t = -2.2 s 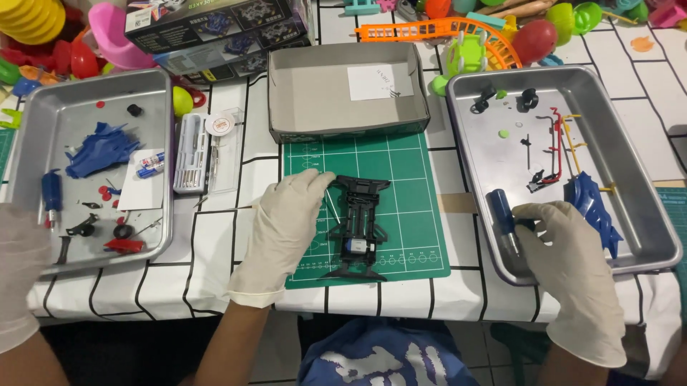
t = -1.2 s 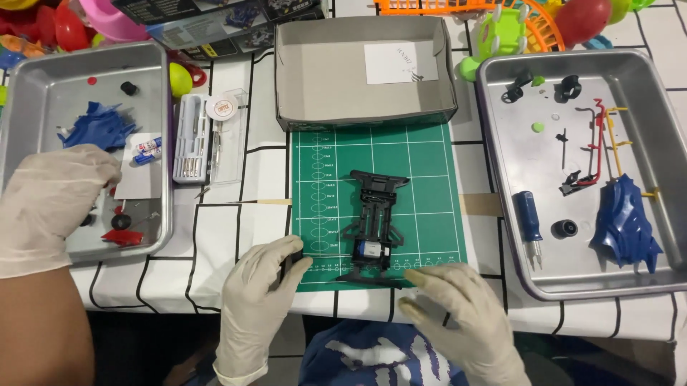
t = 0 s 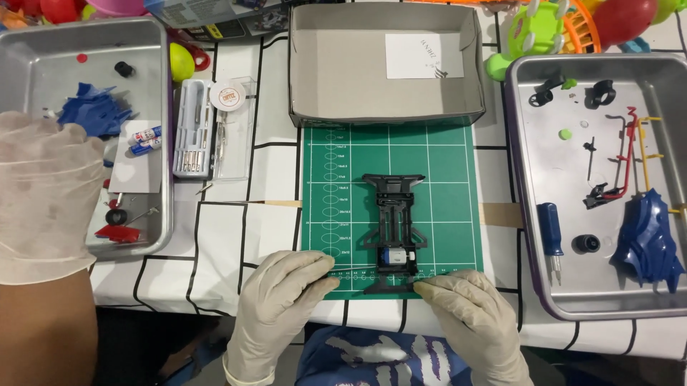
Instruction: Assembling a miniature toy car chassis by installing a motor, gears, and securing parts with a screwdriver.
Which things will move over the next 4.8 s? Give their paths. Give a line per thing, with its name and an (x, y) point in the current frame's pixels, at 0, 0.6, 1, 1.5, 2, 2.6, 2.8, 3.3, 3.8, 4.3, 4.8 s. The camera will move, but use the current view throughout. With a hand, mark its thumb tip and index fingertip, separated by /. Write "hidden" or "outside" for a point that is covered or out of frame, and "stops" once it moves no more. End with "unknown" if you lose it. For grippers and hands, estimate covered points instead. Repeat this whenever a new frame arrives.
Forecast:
black toy car chassis with motor: (394, 233) (394, 233) (394, 233) (394, 233) (394, 233) (396, 231) (404, 232) (417, 245) (406, 269) (414, 270) (414, 270)
metal axle with black wheel: (343, 270) (360, 273) (364, 271) (357, 273) (363, 269) (361, 266) (355, 241) (393, 217) (439, 238) stops
small green gear: (565, 134) (565, 134) (565, 134) (565, 134) (565, 134) hidden hidden hidden hidden (404, 320) (367, 264)
left hand: (338, 278)/(329, 265) (365, 282)/(360, 258) (360, 279)/(359, 264) (366, 284)/(361, 258) (392, 307)/(377, 284) (377, 281)/(401, 289) (345, 276)/(368, 278) (369, 276)/(364, 239) (375, 241)/(379, 218) (410, 337)/(406, 333) (377, 280)/(377, 267)
right hand: (423, 290)/(420, 282) (423, 293)/(421, 284) (423, 293)/(419, 284) (423, 295)/(423, 273) (598, 249)/(613, 219) (591, 137)/(572, 137) (581, 155)/(574, 147) (462, 249)/(459, 251) (447, 317)/(449, 316) (401, 342)/(410, 339) (465, 288)/(463, 279)

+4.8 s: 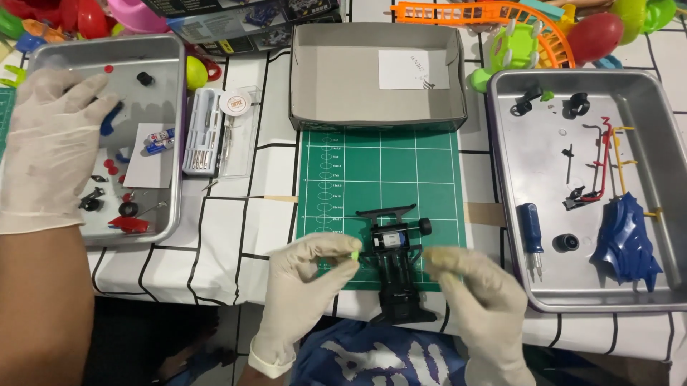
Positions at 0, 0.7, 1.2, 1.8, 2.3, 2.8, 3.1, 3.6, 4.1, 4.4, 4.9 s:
metal axle with black wheel: (422, 227) (427, 224) (437, 223) (442, 227) stops
small green gear: (355, 255) (380, 233) (394, 228) (395, 228) (402, 224) stops
left hand: (362, 265)/(361, 251) (382, 239)/(382, 227) (395, 232)/(393, 222) (396, 229)/(393, 221) (401, 229)/(401, 221) (395, 229)/(402, 216) (397, 225)/(404, 215) stops
right hand: (442, 274)/(439, 264) (428, 233)/(431, 214) (436, 228)/(439, 214) (443, 237)/(442, 216) (445, 236)/(442, 215) (443, 236)/(442, 217) (443, 236)/(443, 218) (444, 234)/(447, 218) (442, 233)/(444, 219) (445, 231)/(446, 218) (448, 231)/(447, 217)

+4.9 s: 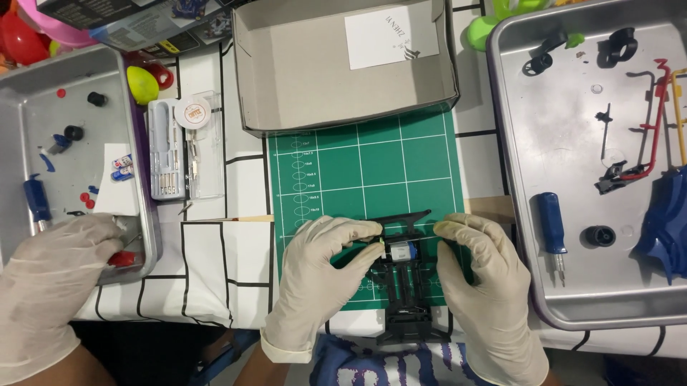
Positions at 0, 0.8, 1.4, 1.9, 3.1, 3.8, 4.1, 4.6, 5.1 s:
black toy car chassis with motor: (405, 278) (405, 278) (405, 278) (405, 278) (387, 277) (365, 233) (360, 230) (371, 265) (371, 269)
metal axle with black wheel: (439, 239) (436, 239) (434, 239) (435, 240) (404, 246) (386, 265) (369, 260) (377, 302) (374, 303)
black wheel: (598, 236) (598, 236) (598, 236) (598, 236) (598, 236) (598, 236) (610, 232) (505, 229) (408, 225)
small green gear: (382, 241) (382, 242) (380, 242) (375, 249) (362, 249) (374, 254) (379, 256) (389, 260) hidden
left hand: (384, 248)/(381, 232) (383, 246)/(381, 236) (383, 248)/(378, 237) (368, 259)/(367, 249) (398, 296)/(352, 257) (404, 273)/(374, 211) (381, 270)/(374, 212) (375, 306)/(388, 255) (381, 299)/(378, 260)
right hand: (443, 243)/(438, 231) (439, 239)/(436, 230) (435, 243)/(436, 233) (443, 245)/(454, 230) (416, 264)/(414, 246) (654, 295)/(647, 266) (607, 264)/(601, 237) (434, 264)/(448, 235) (388, 240)/(390, 230)

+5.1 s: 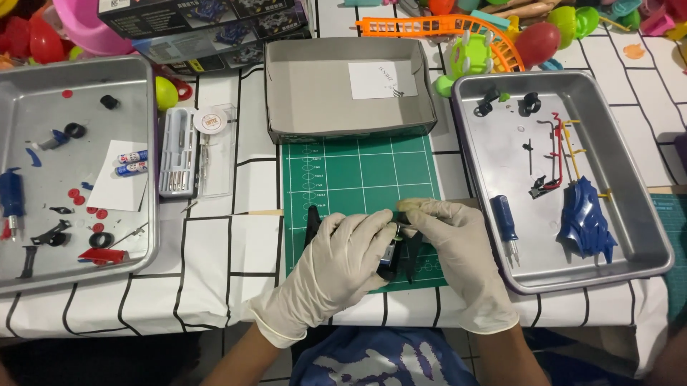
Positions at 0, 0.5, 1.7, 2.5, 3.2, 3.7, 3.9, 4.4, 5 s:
black toy car chassis with motor: (376, 251) (375, 250) (376, 251) (376, 250) (375, 250) (371, 248) (371, 246) (362, 245) (361, 245)
black wheel: (403, 218) (399, 218) (395, 218) (395, 218) (389, 220) (387, 218) stops
left hand: (387, 274)/(393, 228) (392, 268)/(392, 225) (392, 274)/(392, 230) (387, 275)/(394, 229) (384, 280)/(391, 229) (382, 287)/(386, 223) (375, 290)/(375, 221) (346, 270)/(343, 223) (347, 266)/(343, 221)
right hand: (400, 212)/(398, 209) (393, 211)/(394, 209) (395, 213)/(394, 209) (394, 214)/(396, 209) (392, 218)/(395, 208) (380, 290)/(386, 214) (385, 286)/(386, 214) (383, 283)/(385, 218) (377, 288)/(382, 215)

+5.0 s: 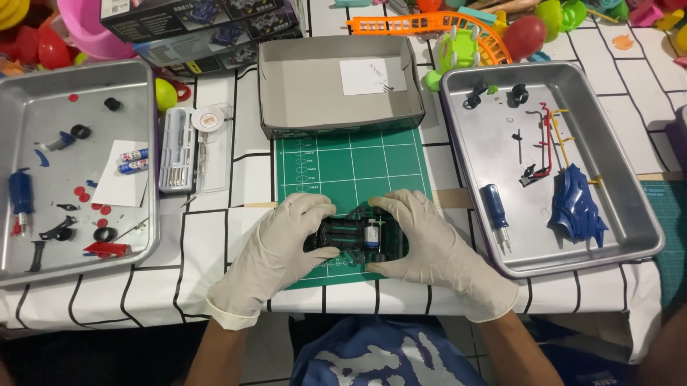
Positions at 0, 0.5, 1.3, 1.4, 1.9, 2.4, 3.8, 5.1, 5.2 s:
black toy car chassis with motor: (352, 234) (353, 225) (359, 224) (357, 223) (359, 221) (358, 221) (360, 226) (358, 211) (358, 211)
metal axle with black wheel: (377, 256) (376, 253) (360, 261) (350, 259) (337, 253) (339, 252) (341, 255) hidden hidden
black wheel: (375, 211) (387, 212) (394, 237) (389, 243) (386, 244) hidden (388, 250) stops
small green gear: (376, 222) (381, 220) (385, 240) (380, 243) (377, 242) (378, 242) (379, 249) hidden hidden
tiny black plastic piece: (516, 136) (516, 136) (516, 136) (516, 136) (516, 136) (516, 136) hidden hidden (386, 266)
left hand: (339, 254)/(335, 210) (334, 241)/(324, 185) (397, 282)/(346, 236) (386, 280)/(343, 228) (309, 214)/(342, 192) (323, 221)/(348, 194) (325, 215)/(343, 192) (375, 259)/(376, 257) (377, 261)/(377, 263)
right hand: (367, 273)/(371, 204) (371, 281)/(387, 189) (417, 262)/(420, 231) (410, 273)/(411, 242) (446, 286)/(475, 266) (381, 203)/(364, 187) (535, 139)/(516, 136) (405, 260)/(423, 242) (394, 266)/(408, 249)

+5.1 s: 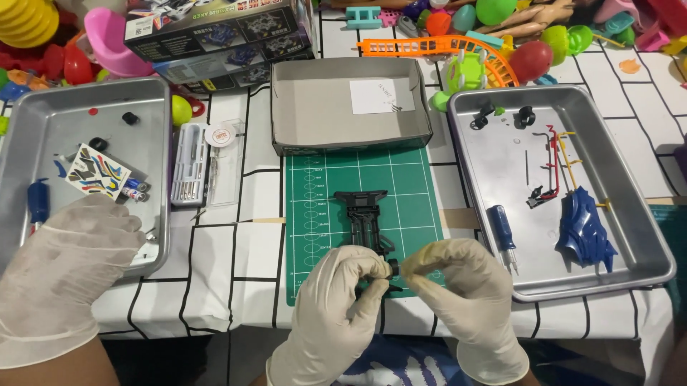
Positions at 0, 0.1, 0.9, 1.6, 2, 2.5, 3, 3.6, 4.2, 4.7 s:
tiny black plastic piece: hidden (391, 279) (362, 198) (351, 200) (355, 200) (371, 201) (360, 199) hidden hidden hidden
left hand: (379, 277)/(380, 274) (381, 279)/(381, 281) (393, 309)/(331, 210) (386, 298)/(344, 222) (385, 298)/(340, 225) stops
right hand: (409, 278)/(428, 261) (398, 284)/(412, 267) (371, 205)/(370, 200) (362, 208)/(362, 205) (368, 212)/(367, 203) (377, 209)/(388, 182) (372, 213)/(368, 193) (383, 212)/(372, 185) (375, 203)/(377, 169) (370, 209)/(380, 167)

